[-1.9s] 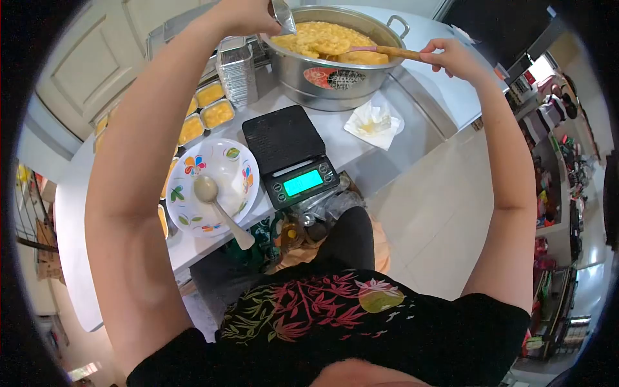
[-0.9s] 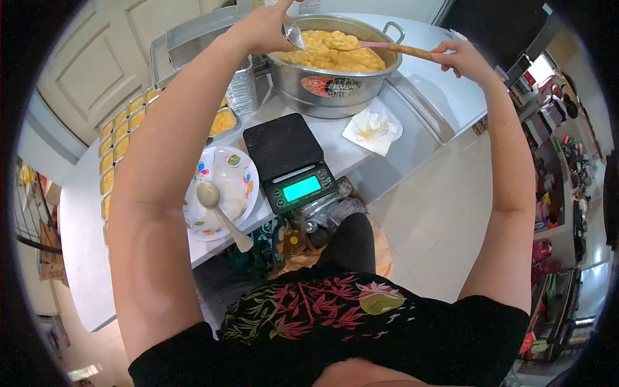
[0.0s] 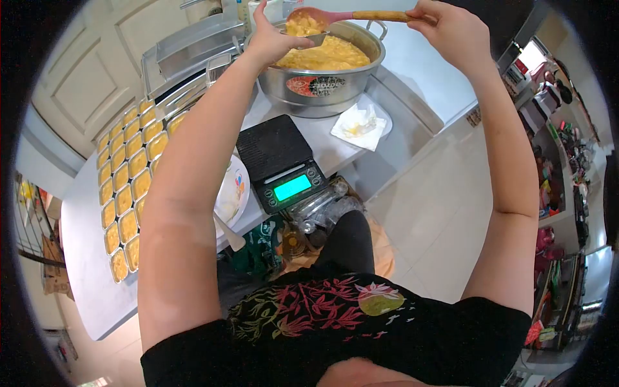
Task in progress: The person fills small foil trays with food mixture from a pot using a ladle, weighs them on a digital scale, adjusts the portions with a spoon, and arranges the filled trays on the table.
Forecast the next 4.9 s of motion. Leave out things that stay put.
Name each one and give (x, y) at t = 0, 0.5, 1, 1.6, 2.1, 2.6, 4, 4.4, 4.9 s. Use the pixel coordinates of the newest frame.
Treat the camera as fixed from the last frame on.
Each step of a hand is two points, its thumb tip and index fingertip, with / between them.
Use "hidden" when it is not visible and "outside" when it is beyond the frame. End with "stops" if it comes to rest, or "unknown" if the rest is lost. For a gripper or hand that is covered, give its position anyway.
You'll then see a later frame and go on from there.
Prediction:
pink ladle with wooden handle: (358, 15) (351, 5) (350, 6) (370, 7) (379, 47) (373, 51) (343, 18) (324, 90) (317, 122)
small foil tray: (304, 33) (295, 34) (291, 32) (287, 28) (280, 29) (279, 30) (280, 42) (268, 114) (265, 137)
left hand: (311, 45)/(262, 7) (302, 45)/(253, 7) (300, 42)/(249, 7) (299, 34)/(242, 6) (290, 35)/(235, 14) (289, 37)/(235, 14) (288, 55)/(237, 18) (270, 130)/(234, 82) (262, 160)/(243, 105)
right hand: (415, 24)/(421, 19) (419, 20)/(424, 16) (417, 20)/(422, 15) (416, 25)/(420, 30) (409, 44)/(413, 42) (408, 51)/(415, 47) (414, 33)/(418, 23) (395, 102)/(398, 96) (380, 130)/(381, 125)

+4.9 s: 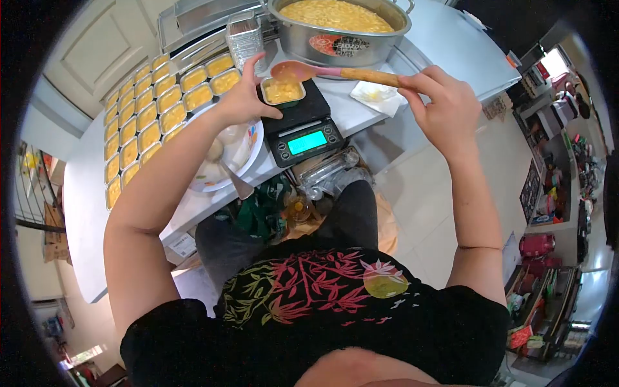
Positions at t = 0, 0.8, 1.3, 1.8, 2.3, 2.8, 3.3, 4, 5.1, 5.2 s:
pink ladle with wooden handle: (342, 73) (340, 76) (329, 75) (342, 77) (359, 32) (393, 17) (405, 12) (396, 18) (401, 22) (402, 22)
left hand: (278, 112)/(264, 58) outside outside (150, 244)/(129, 242) (157, 206)/(143, 204) stops
right hand: (406, 88)/(407, 83) (401, 88)/(404, 81) (395, 86)/(398, 78) (398, 87)/(401, 84) (420, 50)/(416, 59) (429, 16)/(435, 13) (444, 17)/(451, 19) (435, 26)/(442, 28) (435, 26)/(442, 32) (437, 27)/(444, 34)

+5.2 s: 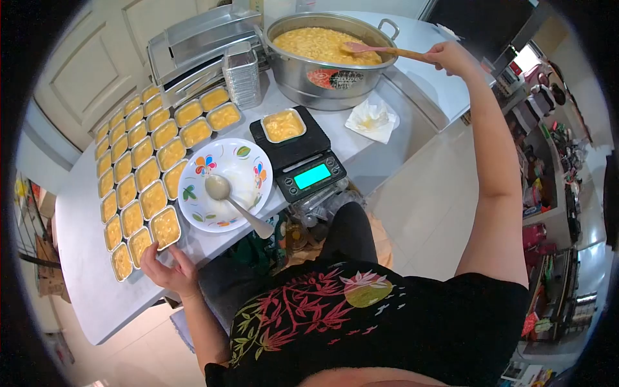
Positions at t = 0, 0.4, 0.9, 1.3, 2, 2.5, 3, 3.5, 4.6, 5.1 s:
pink ladle with wooden handle: (391, 51) (394, 47) (392, 47) (410, 38) (334, 118) (336, 115) (336, 116) (337, 117) (337, 115) (349, 100)
right hand: (424, 54)/(429, 59) (428, 54)/(433, 57) (434, 57)/(436, 60) (446, 51)/(444, 53) (390, 130)/(393, 120) (392, 131)/(395, 125) (393, 133)/(395, 126) (392, 132)/(394, 125) (390, 132)/(394, 124) (401, 110)/(401, 121)

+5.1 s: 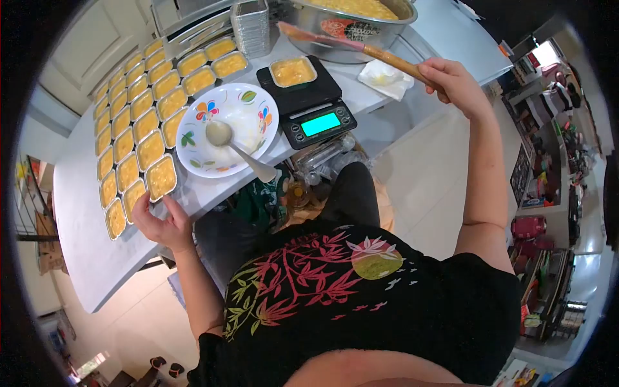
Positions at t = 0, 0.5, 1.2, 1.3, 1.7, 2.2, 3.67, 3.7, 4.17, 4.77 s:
pink ladle with wooden handle: (366, 48) outside (391, 0) outside outside (348, 55) (344, 57) (344, 59) (346, 57) (351, 63)
right hand: (420, 63)/(419, 75) (439, 6)/(446, 7) (431, 9)/(434, 9) (434, 8)/(438, 9) (452, 13)/(451, 14) (416, 68)/(418, 58) (415, 69)/(418, 61) (415, 69)/(418, 61) (416, 72)/(418, 65) (419, 78)/(421, 72)

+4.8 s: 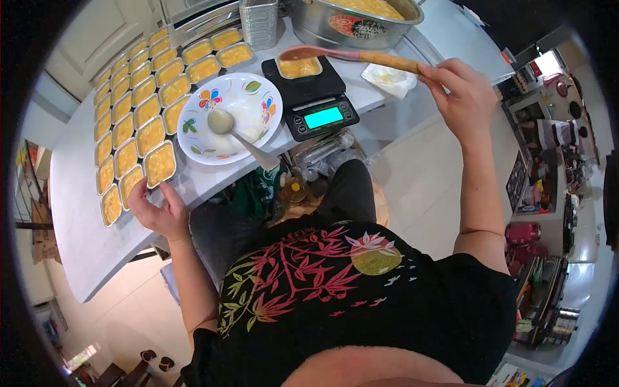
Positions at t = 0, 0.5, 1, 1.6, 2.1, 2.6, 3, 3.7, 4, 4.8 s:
pink ladle with wooden handle: (360, 56) (362, 57) (365, 52) (391, 16) (396, 10) stops
metal spoon: (243, 140) (243, 140) (243, 140) (243, 140) (243, 140) (243, 138) (293, 61) (321, 38) stops
right hand: (424, 76)/(426, 71) (425, 76)/(426, 68) (425, 72)/(428, 66) (444, 45)/(440, 46) (417, 11)/outside (263, 170)/(248, 156) (322, 38)/(318, 38) (330, 20)/(327, 17) (318, 16)/(315, 16) (320, 19)/(316, 18)

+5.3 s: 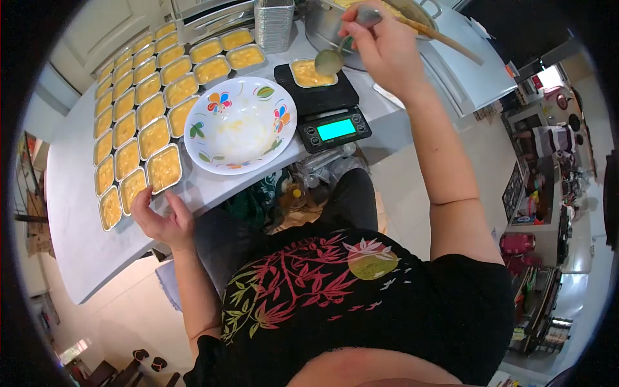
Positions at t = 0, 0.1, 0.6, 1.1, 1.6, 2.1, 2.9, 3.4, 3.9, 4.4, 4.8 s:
metal spoon: (345, 41) (341, 47) (339, 39) (337, 39) (325, 50) (343, 41) (318, 52) (334, 52) (342, 49) (404, 70) (437, 118)
left hand: (164, 192)/(151, 186) (164, 192)/(150, 186) (164, 192)/(151, 186) (165, 189)/(150, 186) (164, 192)/(151, 186) (164, 192)/(151, 186) (164, 192)/(151, 186) (164, 192)/(150, 186) (162, 192)/(143, 187) (298, 89)/(297, 35) (319, 91)/(335, 53)
right hand: (354, 22)/(351, 22) (346, 30)/(343, 30) (343, 23)/(340, 20) (342, 27)/(340, 20) (328, 42)/(325, 36) (344, 31)/(346, 25) (316, 47)/(314, 39) (330, 46)/(329, 39) (341, 44)/(339, 38) (442, 67)/(448, 65) (483, 130)/(484, 127)

